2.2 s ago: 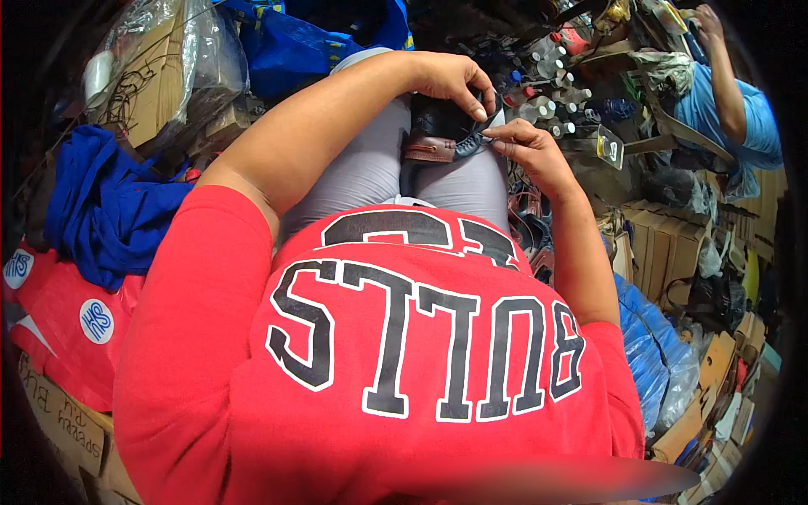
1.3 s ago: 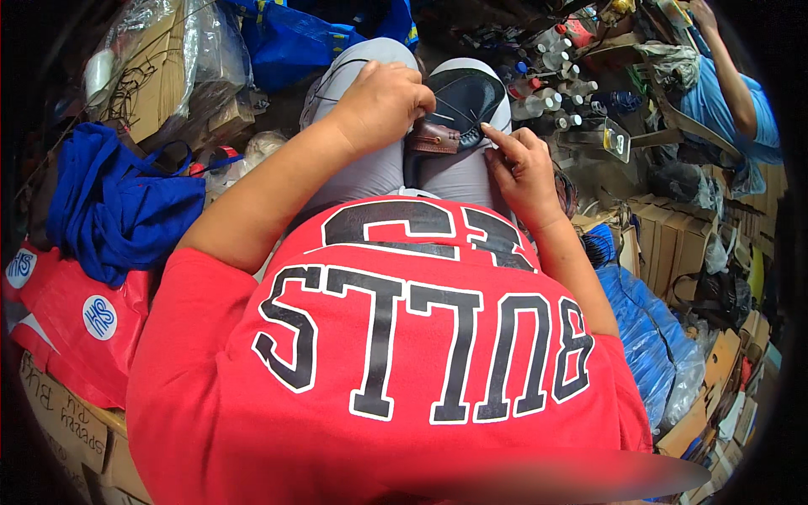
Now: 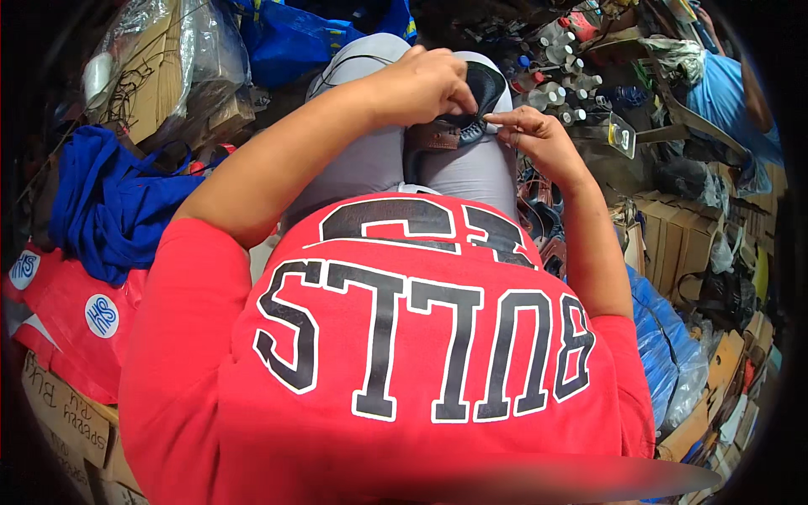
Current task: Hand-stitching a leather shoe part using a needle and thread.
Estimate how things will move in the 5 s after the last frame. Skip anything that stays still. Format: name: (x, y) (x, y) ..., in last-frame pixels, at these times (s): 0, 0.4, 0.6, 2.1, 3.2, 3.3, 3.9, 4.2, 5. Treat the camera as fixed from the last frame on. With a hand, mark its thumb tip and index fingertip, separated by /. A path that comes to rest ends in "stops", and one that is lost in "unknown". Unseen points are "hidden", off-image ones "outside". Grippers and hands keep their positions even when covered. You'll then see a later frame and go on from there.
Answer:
long black thread: (353, 63) (355, 72) (356, 71) (396, 84) (385, 91) (407, 100) (396, 95) (500, 133) (503, 141)
left hand: (451, 107)/(469, 107) (459, 112)/(463, 102) (462, 114)/(463, 104) (323, 63)/(322, 66) (323, 82)/(346, 40) (377, 115)/(401, 76) (238, 68)/(239, 73) (472, 111)/(499, 75) (465, 119)/(479, 114)
right hand: (499, 138)/(486, 118) (488, 129)/(483, 113) (481, 122)/(485, 119) (561, 135)/(562, 137) (551, 178)/(558, 149) (510, 161)/(517, 138) (581, 181)/(580, 179) (522, 136)/(521, 123) (489, 140)/(490, 129)

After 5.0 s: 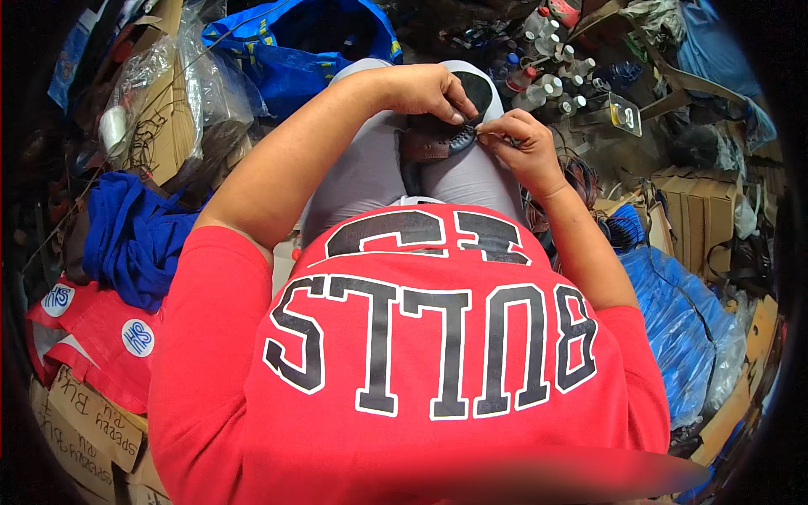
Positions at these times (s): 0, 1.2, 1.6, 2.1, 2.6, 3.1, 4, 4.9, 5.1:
black and brown leather shoe upper: (452, 121) (448, 115) (447, 114) (447, 114) (447, 114) (447, 114) (452, 114) (439, 109) (439, 109)
long black thread: (495, 139) (484, 125) (400, 118) (452, 112) (447, 110) (493, 138) (493, 138) (411, 126) (407, 113)
left hand: (456, 125)/(471, 118) (436, 113)/(438, 85) (359, 115)/(382, 88) (321, 17)/(354, 28) (338, 17)/(326, 43) (402, 134)/(404, 97) (480, 106)/(474, 75) (392, 132)/(392, 114) (358, 116)/(350, 111)
right hand: (483, 141)/(482, 130) (483, 120)/(486, 121) (587, 84)/(561, 78) (513, 151)/(528, 163) (538, 180)/(551, 194) (556, 128)/(561, 87) (605, 156)/(609, 144) (559, 147)/(561, 160) (600, 86)/(577, 73)

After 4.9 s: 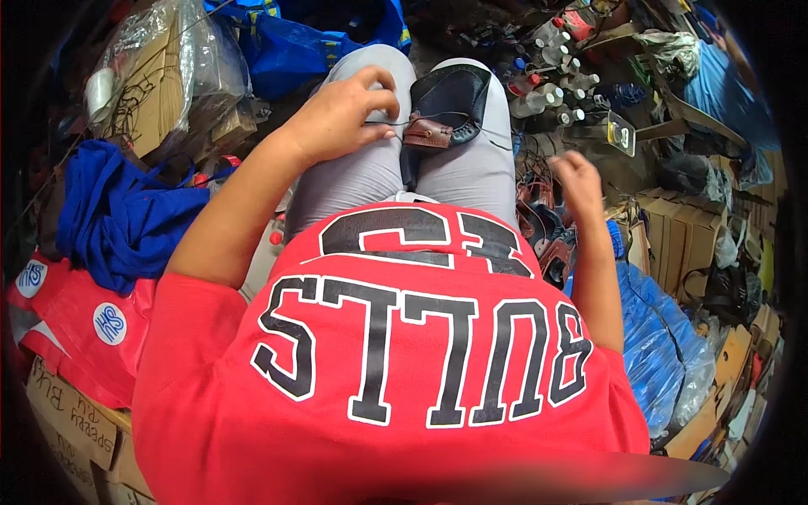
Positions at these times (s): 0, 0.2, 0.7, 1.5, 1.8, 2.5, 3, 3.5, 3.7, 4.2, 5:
long black thread: (410, 121) (409, 108) (420, 105) (347, 91) (347, 91) (354, 82) (495, 145) (484, 138) (481, 137) (483, 130) (327, 88)
steel sewing needle: hidden hidden hidden hidden hidden (479, 137) (479, 132) (475, 118) (476, 118) (476, 116) (462, 110)
left hand: (389, 125)/(391, 106) (356, 105)/(348, 98) (354, 22)/(336, 54) (435, 158)/(443, 123) (439, 135)/(437, 118) (476, 111)/(479, 85) (465, 106)/(470, 93) (458, 107)/(476, 101) (458, 106)/(477, 99) (467, 107)/(479, 100) (412, 111)/(425, 104)
right hand: (553, 158)/(553, 169) (602, 104)/(582, 88) (500, 156)/(515, 167) (492, 105)/(494, 64) (454, 92)/(464, 95) (480, 143)/(496, 148) (501, 141)/(491, 122) (496, 133)/(485, 118) (498, 135)/(488, 120) (497, 127)/(482, 115) (483, 147)/(472, 121)

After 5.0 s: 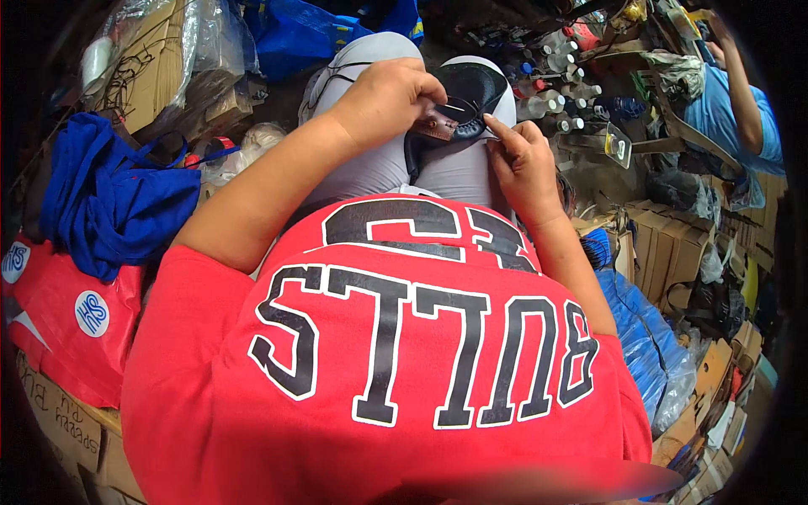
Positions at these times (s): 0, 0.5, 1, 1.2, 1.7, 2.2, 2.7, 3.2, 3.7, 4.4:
long black thread: (343, 71) (345, 72) (347, 70) (346, 70) (348, 68) (355, 66) (354, 69) (503, 124) (494, 127) (409, 110)
steel sewing needle: (452, 107) (471, 114) (472, 109) (474, 112) (477, 111) (484, 113) (501, 120) hidden hidden hidden
left hand: (426, 105)/(441, 99) (444, 110)/(458, 107) (444, 99)/(458, 101) (447, 102)/(461, 104) (444, 105)/(458, 99) (469, 113)/(468, 102) (455, 108)/(461, 101) (458, 108)/(463, 102) (454, 106)/(454, 103) (353, 129)/(351, 114)
right hand: (493, 149)/(485, 123) (503, 141)/(491, 118) (512, 133)/(489, 115) (509, 133)/(489, 114) (497, 132)/(488, 111) (486, 124)/(486, 112) (500, 146)/(503, 143) (542, 118)/(536, 119) (507, 118)/(501, 117) (523, 136)/(520, 132)

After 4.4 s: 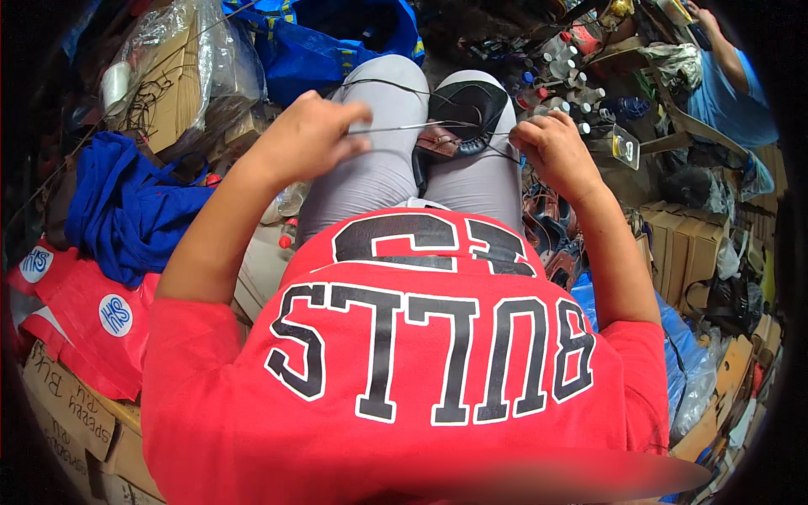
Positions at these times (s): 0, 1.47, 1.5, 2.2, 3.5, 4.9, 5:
black and brown leather shoe upper: (462, 119) (462, 119) (462, 119) (446, 130) (459, 120) stops
long black thread: (410, 126) (433, 111) (433, 111) (408, 105) (431, 127) (384, 93) (387, 98)
left hand: (361, 146)/(358, 132) (401, 121)/(403, 116) (396, 121)/(397, 116) (379, 121)/(383, 114) (454, 93)/(458, 99) (81, 96)/(76, 96) (180, 71)/(193, 48)
right hand: (524, 143)/(521, 140) (510, 143)/(506, 140) (510, 144)/(506, 140) (442, 119)/(438, 113) (507, 139)/(513, 131) (674, 269)/(675, 258) (621, 230)/(621, 207)

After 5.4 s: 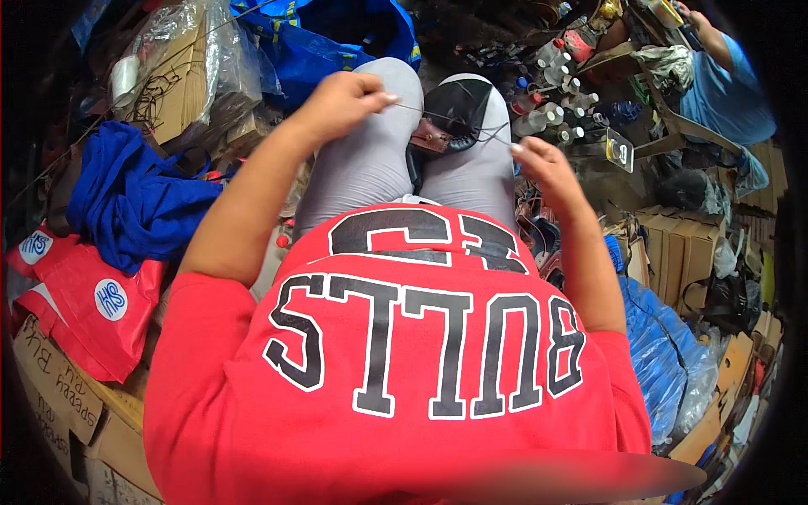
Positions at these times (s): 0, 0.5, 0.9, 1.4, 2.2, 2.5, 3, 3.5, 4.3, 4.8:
long black thread: (417, 111) (394, 106) (494, 128) (492, 136) (478, 127) (473, 102) (467, 101) (465, 125) (469, 121) (459, 114)
left hand: (391, 101)/(377, 107) (339, 62)/(343, 46) (471, 123)/(475, 105) (473, 128)/(475, 114) (460, 133)/(478, 125) (461, 116)/(477, 104) (466, 112)/(473, 96) (439, 120)/(442, 111) (442, 36)/(418, 61) (364, 18)/(367, 39)
right hand: (512, 149)/(519, 164) (572, 159)/(568, 144) (503, 126)/(499, 119) (491, 139)/(487, 129) (495, 139)/(486, 136) (492, 131)/(487, 128) (478, 129)/(477, 122) (500, 124)/(511, 130) (505, 159)/(518, 172) (563, 198)/(571, 166)

